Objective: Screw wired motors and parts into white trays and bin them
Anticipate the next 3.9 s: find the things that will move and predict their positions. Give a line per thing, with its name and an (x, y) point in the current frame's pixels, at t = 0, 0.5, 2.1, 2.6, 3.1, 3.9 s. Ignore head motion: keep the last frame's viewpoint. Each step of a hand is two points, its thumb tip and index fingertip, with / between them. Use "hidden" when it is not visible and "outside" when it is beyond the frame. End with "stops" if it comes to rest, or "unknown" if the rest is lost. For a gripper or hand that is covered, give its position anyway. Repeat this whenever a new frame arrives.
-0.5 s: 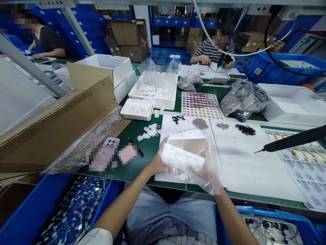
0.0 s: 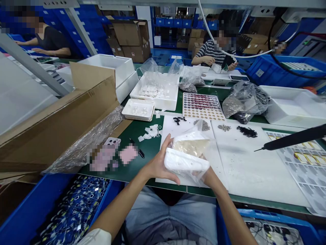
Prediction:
white plastic tray: (186, 162) (185, 164) (143, 122) (125, 164) (136, 103) (138, 107)
white plastic tray: (191, 145) (191, 147) (188, 170) stops
clear plastic bag: (188, 151) (188, 148) (177, 169) stops
left hand: (177, 183)/(166, 134) (179, 174)/(180, 151) (132, 148)/(133, 132) (118, 139)/(130, 147) (119, 163)/(125, 158) (133, 169)/(137, 163)
right hand: (187, 172)/(189, 152) (188, 177)/(210, 144) unknown

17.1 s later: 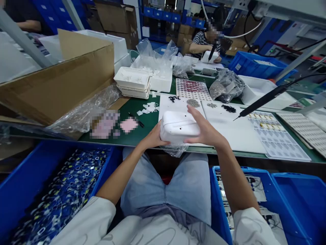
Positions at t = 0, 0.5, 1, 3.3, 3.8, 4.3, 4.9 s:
white plastic tray: (180, 131) (194, 120) (194, 122) (194, 122) (192, 122) (185, 122) (147, 143)
white plastic tray: (179, 118) (185, 111) (187, 113) stops
clear plastic bag: (176, 147) (166, 144) (194, 149) hidden hidden hidden hidden
left hand: (171, 144)/(165, 116) (156, 127)/(157, 123) (195, 147)/(193, 136) (239, 160)/(249, 161) (182, 154)/(188, 150) (151, 135)/(156, 132) (85, 121)/(127, 112)
right hand: (185, 140)/(189, 105) (207, 113)/(200, 115) (209, 151)/(202, 129) (253, 156)/(251, 159) (189, 126)/(187, 110) (189, 120)/(196, 118) (165, 134)/(160, 130)

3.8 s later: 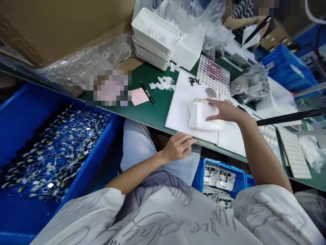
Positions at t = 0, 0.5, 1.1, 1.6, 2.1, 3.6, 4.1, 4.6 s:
white plastic tray: (206, 116) (209, 118) (166, 129) (180, 130) (185, 32) (155, 27) stops
white plastic tray: (200, 105) (200, 105) (200, 105) (200, 105) (200, 105) (204, 107) (194, 130) outside
left hand: (191, 146)/(197, 144) (167, 120)/(172, 118) (106, 86)/(150, 85) (152, 108)/(162, 99) (162, 118)/(164, 116) (164, 118)/(166, 117) (188, 126)/(188, 126) (163, 12)/(164, 14)
right hand: (204, 120)/(206, 101) (222, 120)/(226, 118) (195, 129)/(189, 121) (207, 115)/(201, 110) (177, 41)/(181, 36) (199, 119)/(196, 117) (219, 124)/(215, 116) (203, 153)/(206, 143)

